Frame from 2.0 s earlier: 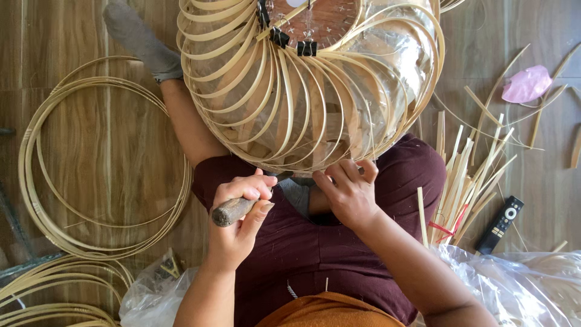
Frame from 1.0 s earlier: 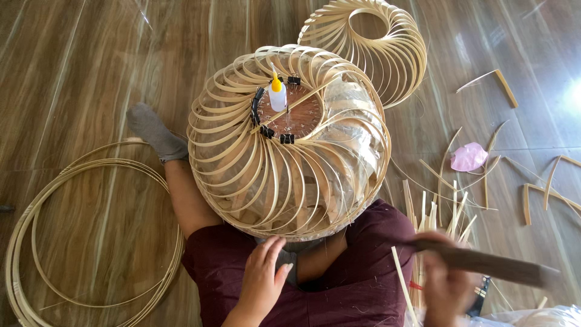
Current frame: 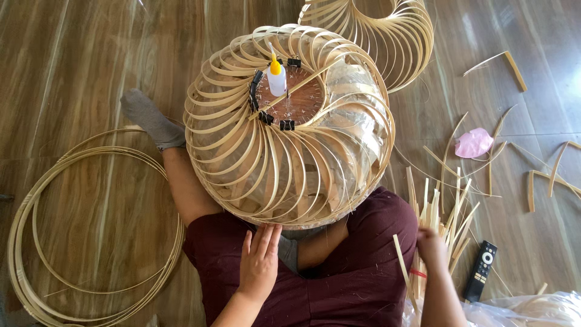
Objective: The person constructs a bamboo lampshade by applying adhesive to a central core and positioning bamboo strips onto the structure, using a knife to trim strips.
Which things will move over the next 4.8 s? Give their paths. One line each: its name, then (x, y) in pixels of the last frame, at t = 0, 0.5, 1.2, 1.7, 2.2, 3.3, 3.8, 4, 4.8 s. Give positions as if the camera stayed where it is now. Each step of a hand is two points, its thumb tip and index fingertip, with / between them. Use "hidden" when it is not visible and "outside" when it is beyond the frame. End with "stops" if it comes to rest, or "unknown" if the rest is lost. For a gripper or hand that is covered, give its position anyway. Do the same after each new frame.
bamboo lampshade on mold: (289, 125) (288, 128) (285, 145) (266, 131) (264, 138) (278, 154) (277, 158) stops
few flat bamboo strips: hidden hidden hidden hidden (414, 191) (412, 209) (414, 204) (411, 204) (433, 175)
left hand: (273, 246)/(279, 222) (270, 248)/(276, 223) (216, 234)/(199, 209) (212, 235)/(196, 212) (212, 241)/(202, 217) (211, 246)/(205, 229) stops
right hand: (417, 231)/(416, 229) (384, 171)/(370, 169) (388, 232)/(374, 230) (418, 218)/(420, 217) (412, 195)/(416, 193) (408, 209)/(416, 211) (416, 209)/(427, 205) (411, 209)/(414, 215) (423, 178)/(429, 181)

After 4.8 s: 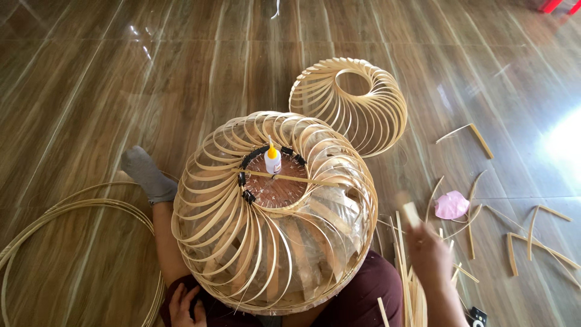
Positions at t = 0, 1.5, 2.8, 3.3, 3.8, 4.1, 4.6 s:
bamboo lampshade on mold: (274, 211) (275, 204) (260, 194) (252, 196) stops
few flat bamboo strips: (418, 232) (332, 326) (354, 254) (348, 251) (339, 228) (332, 225) (332, 229)
left hand: (200, 300)/(198, 282) (284, 304)/(292, 290) (296, 253)/(290, 217) (296, 255)/(288, 217) (297, 252)/(287, 217) (296, 250)/(288, 218) (301, 243)/(287, 207)
right hand: (408, 234)/(415, 237) outside/(295, 317) (324, 237)/(314, 219) (320, 234)/(311, 218) (319, 215)/(310, 204) (308, 211)/(299, 203) (298, 209)/(296, 203)

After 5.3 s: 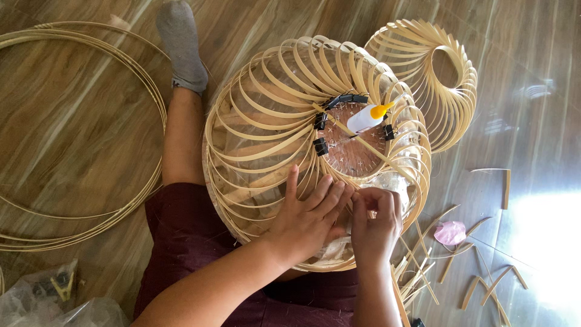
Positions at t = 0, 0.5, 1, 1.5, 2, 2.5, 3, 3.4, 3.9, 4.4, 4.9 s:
bamboo lampshade on mold: (316, 154) (319, 156) (323, 161) (320, 166) (322, 160) (321, 156) (320, 156) (321, 155) (321, 155) (319, 159) (322, 176)
glue bottle with yellow nozzle: (367, 118) (367, 118) (392, 130) (412, 212) (400, 219) (379, 205) (376, 203) (384, 208) (384, 206) (407, 168) (370, 127)
few flat bamboo strips: (381, 241) (372, 233) (366, 219) (376, 240) (377, 244) (385, 254) (388, 254) (395, 264) (396, 264) (370, 229) (374, 266)
right hand: (358, 194)/(365, 193) (374, 160)/(398, 145) (376, 133)/(403, 124) (400, 221)/(415, 207) (390, 224)/(408, 212) (363, 206)/(387, 195) (361, 204)/(385, 194) (370, 208)/(392, 199) (370, 206)/(391, 197) (397, 182)/(407, 162) (355, 132)/(388, 118)

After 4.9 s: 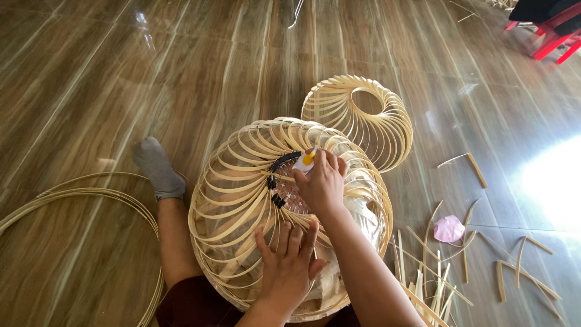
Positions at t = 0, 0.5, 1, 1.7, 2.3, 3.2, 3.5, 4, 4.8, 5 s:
bamboo lampshade on mold: (290, 218) (290, 216) (289, 211) (291, 203) (290, 197) (294, 194) stops
wooden-handled knife: hidden hidden hidden hidden hidden hidden hidden outside (329, 317) (318, 300)
glue bottle with yellow nozzle: (304, 163) (300, 152) stops
few flat bamboo strips: (381, 277) (352, 249) (355, 250) (352, 253) (374, 263) (380, 226) stops
black binder clip: (319, 170) (322, 174) (325, 178) (294, 209) (302, 190) stops
left hand: (323, 259)/(311, 224) (323, 260)/(313, 224) (321, 257)/(310, 220) (324, 258)/(311, 223) (324, 255)/(314, 217) (247, 307)/(234, 283) (240, 307)/(232, 284) (231, 299)/(225, 279) (201, 325)/(194, 307) (234, 323)/(225, 297)
right hand: (295, 172)/(314, 151) (323, 173)/(334, 166) (332, 176)/(333, 173) (294, 204)/(298, 198) (328, 309)/(325, 298) (410, 306)/(405, 303) (396, 321)/(396, 322) outside (296, 320)/(304, 295) (289, 312)/(296, 290)

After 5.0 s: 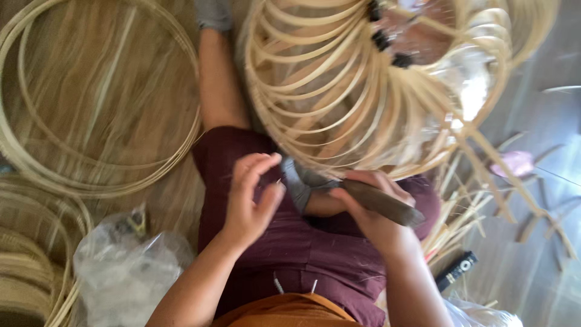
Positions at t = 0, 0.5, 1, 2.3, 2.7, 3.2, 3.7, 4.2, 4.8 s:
bamboo lampshade on mold: (377, 77) (377, 77) (377, 77) (374, 64) (378, 66) (387, 72) (397, 68) (393, 81) (393, 81)
wooden-handled knife: (372, 197) (351, 199) (342, 198) (331, 160) (396, 223) (341, 169) (397, 213) (406, 227) (393, 219)
left hand: (279, 189)/(275, 161) (390, 201)/(405, 190) (378, 195)/(393, 184) (364, 145)/(371, 134) (415, 217)/(429, 204) (375, 161)/(385, 148) (407, 235)/(436, 190) (313, 169)/(320, 151) (333, 176)/(340, 161)
right hand: (336, 197)/(351, 180) (419, 204)/(435, 194) (463, 214)/(501, 198) (333, 182)/(334, 174) (332, 179)/(332, 169) (330, 179)/(329, 168) (348, 191)/(353, 174) (375, 215)/(387, 198) (360, 205)/(374, 190)

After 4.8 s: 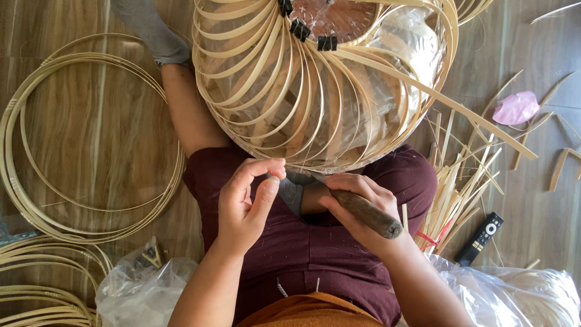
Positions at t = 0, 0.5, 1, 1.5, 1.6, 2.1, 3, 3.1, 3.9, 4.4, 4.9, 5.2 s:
bamboo lampshade on mold: (323, 71) (323, 71) (323, 71) (332, 76) (332, 76) (331, 77) (331, 79) (329, 82) (344, 77) (343, 66) stops
wooden-handled knife: (358, 207) (326, 194) (313, 179) (316, 182) (316, 182) (315, 184) (322, 192) (336, 207) (343, 209) (347, 217) (343, 224) (339, 229)
few flat bamboo strips: (436, 95) (436, 95) (397, 126) (388, 116) (388, 115) (393, 118) (395, 120) (393, 125) (393, 128) (406, 125) stops
left hand: (279, 181)/(282, 165) (363, 200)/(375, 180) (344, 166)/(354, 153) (346, 169)/(354, 155) (345, 169)/(353, 155) (345, 170)/(354, 157) (353, 179)/(365, 167) (366, 195)/(379, 183) (369, 198)/(373, 186) (374, 209)/(383, 195) (370, 216)/(388, 206) (370, 220)/(389, 211)
right hand: (323, 200)/(331, 182) (347, 185)/(349, 174) (379, 191)/(376, 183) (332, 178)/(335, 173) (332, 177)/(335, 174) (344, 171)/(345, 168) (338, 172)/(339, 170) (337, 173)/(340, 170) (341, 175)/(344, 171) (385, 180)/(387, 177) (485, 100)/(483, 100) outside

